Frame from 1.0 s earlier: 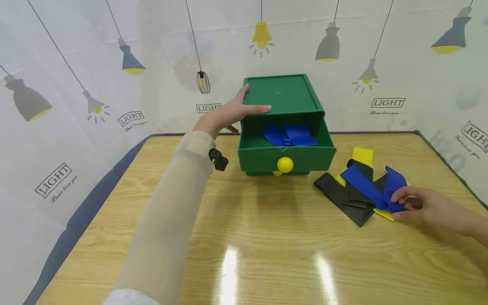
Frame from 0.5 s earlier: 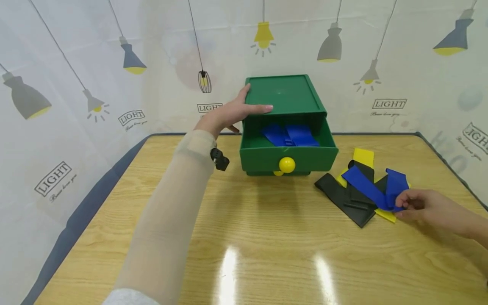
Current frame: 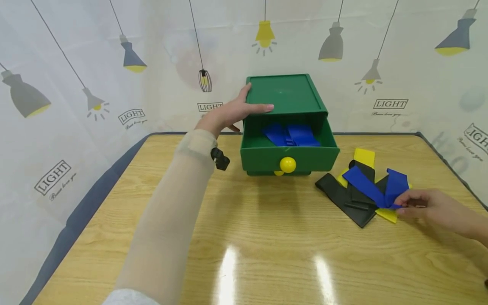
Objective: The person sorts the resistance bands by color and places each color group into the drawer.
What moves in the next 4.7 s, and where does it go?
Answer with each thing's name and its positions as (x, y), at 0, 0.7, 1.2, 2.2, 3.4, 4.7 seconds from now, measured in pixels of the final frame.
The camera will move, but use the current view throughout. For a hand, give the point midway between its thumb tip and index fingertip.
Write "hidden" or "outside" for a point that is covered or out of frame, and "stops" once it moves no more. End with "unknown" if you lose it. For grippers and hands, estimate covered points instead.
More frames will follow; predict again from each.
blue resistance band: (380, 191) (387, 181) (395, 170) (394, 152) (352, 120) (307, 131)
right hand: (388, 206) (395, 167) (401, 149) (401, 129) (359, 91) (287, 118)

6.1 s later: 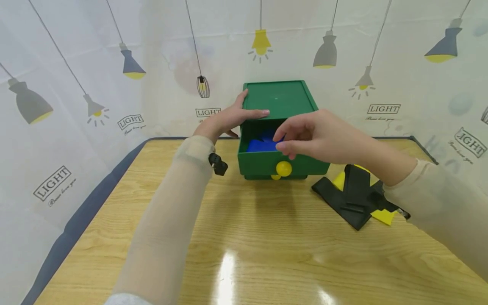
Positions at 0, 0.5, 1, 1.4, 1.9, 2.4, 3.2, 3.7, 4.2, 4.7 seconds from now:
green top drawer with yellow knob: (278, 158) (278, 158) (279, 158) (281, 151) (279, 137) (278, 131) stops
green middle drawer with yellow knob: hidden hidden hidden hidden (271, 156) (271, 156) (272, 155) (273, 154) (275, 162) (280, 172)
right hand: (277, 146) (283, 165) (278, 170) (278, 159) (276, 144) (275, 135) (276, 155) (275, 155) (276, 164) (280, 184)

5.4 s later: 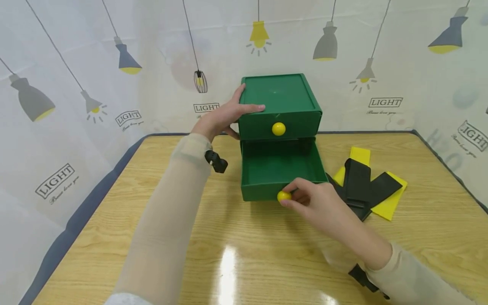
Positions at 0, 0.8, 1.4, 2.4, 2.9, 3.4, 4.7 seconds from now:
black resistance band: (357, 182) (357, 182) (357, 182) (357, 182) (358, 180) (356, 184) (357, 152)
right hand: (281, 198) (311, 180) (356, 155) (355, 160) (356, 162) (355, 166) (365, 137)

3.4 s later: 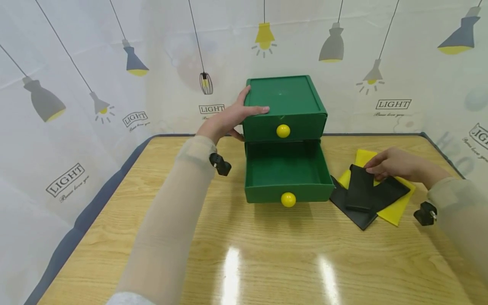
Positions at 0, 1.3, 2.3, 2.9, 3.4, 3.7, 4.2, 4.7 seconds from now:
black resistance band: (361, 187) (359, 158) (332, 136) (277, 152) (273, 160) (275, 162) (281, 164) (288, 166)
right hand: (361, 169) (372, 139) (347, 105) (291, 129) (284, 142) (288, 145) (295, 149) (301, 151)

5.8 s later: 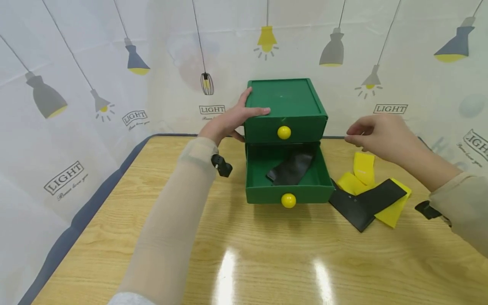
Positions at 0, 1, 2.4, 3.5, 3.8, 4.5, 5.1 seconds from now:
black resistance band: (348, 205) (348, 205) (349, 207) (349, 207) (351, 203) (347, 180) (316, 166)
right hand: (342, 140) (321, 176) (322, 181) (326, 181) (337, 177) (345, 150) (321, 139)

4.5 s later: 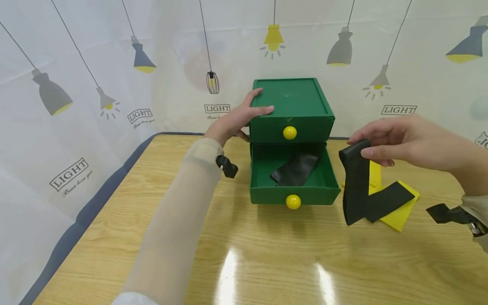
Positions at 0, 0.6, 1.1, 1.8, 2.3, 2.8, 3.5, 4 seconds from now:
black resistance band: (355, 181) (324, 167) (319, 174) (317, 177) (305, 169) (301, 172) (297, 168) (295, 168)
right hand: (353, 151) (328, 139) (311, 142) (302, 150) (299, 155) (296, 159) (294, 157) (312, 149)

